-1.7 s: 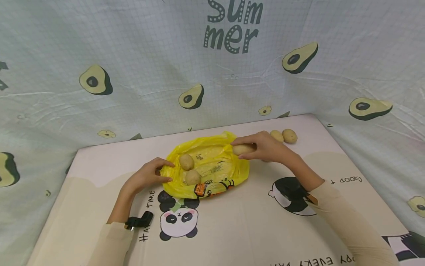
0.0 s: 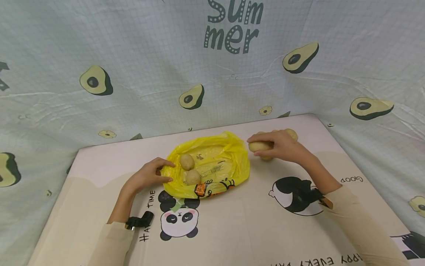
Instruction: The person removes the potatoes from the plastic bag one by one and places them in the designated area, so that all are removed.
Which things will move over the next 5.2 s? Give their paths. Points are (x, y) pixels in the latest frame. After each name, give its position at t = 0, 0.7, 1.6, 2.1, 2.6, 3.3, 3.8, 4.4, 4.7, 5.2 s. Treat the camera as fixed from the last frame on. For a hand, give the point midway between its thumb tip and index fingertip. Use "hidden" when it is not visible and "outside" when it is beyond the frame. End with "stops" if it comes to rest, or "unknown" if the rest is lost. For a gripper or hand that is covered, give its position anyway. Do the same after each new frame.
oblong yellow potato: (260, 147) (271, 145) (279, 146) (284, 145) (287, 145) (290, 146) (290, 148) (289, 150) (288, 150) (285, 151)
right hand: (248, 149) (260, 146) (269, 147) (274, 147) (277, 146) (280, 147) (282, 150) (282, 152) (281, 152) (277, 153)

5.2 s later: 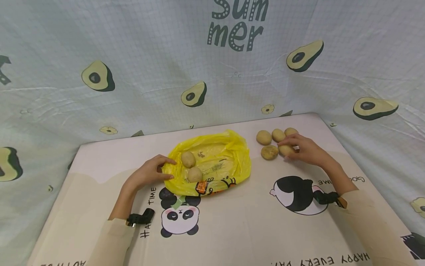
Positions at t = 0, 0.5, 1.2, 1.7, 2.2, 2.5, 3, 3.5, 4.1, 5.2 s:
right hand: (279, 152) (280, 153) (281, 153) (282, 152) (281, 151) (281, 150) (271, 146) (253, 150) (240, 154) (217, 157)

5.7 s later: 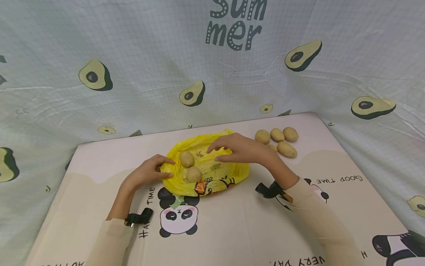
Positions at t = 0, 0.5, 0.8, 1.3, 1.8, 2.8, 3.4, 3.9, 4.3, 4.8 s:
oval yellow potato: (193, 174) (193, 174) (193, 174) (193, 174) (193, 174) (196, 174) (200, 166) (203, 157) (206, 155) (208, 151)
right hand: (209, 157) (203, 159) (202, 161) (195, 168) (188, 175) (192, 180) (194, 171) (195, 163) (198, 162) (201, 155)

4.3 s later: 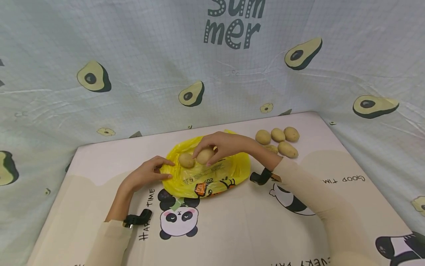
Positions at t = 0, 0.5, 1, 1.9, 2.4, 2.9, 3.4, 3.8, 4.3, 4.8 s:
oval yellow potato: (205, 156) (208, 152) (213, 152) (222, 154) (227, 155) (234, 155) (242, 154) (246, 154) (252, 154) (258, 153)
right hand: (198, 162) (200, 156) (205, 157) (214, 159) (220, 161) (227, 161) (234, 160) (238, 160) (244, 159) (250, 158)

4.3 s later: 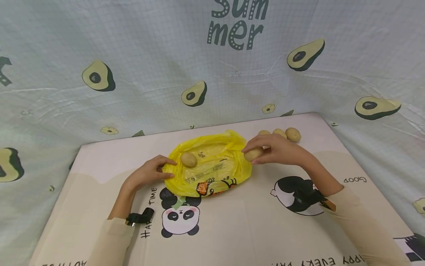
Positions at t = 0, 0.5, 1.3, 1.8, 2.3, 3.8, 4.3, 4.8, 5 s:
oval yellow potato: (254, 154) (259, 153) (273, 152) (284, 151) (291, 150) (305, 147) (310, 145) (314, 146) (314, 146)
right hand: (246, 159) (252, 158) (267, 156) (275, 155) (282, 154) (295, 149) (300, 146) (305, 148) (305, 147)

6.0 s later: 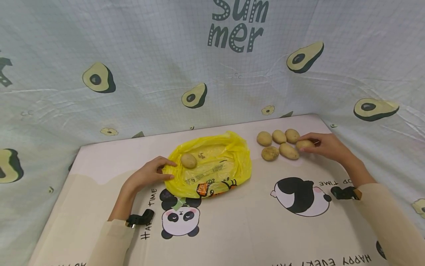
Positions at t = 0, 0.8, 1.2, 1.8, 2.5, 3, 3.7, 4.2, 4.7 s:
right hand: (297, 146) (295, 147) (296, 147) (295, 149) (290, 146) (265, 149) (241, 150) (225, 150) (206, 148)

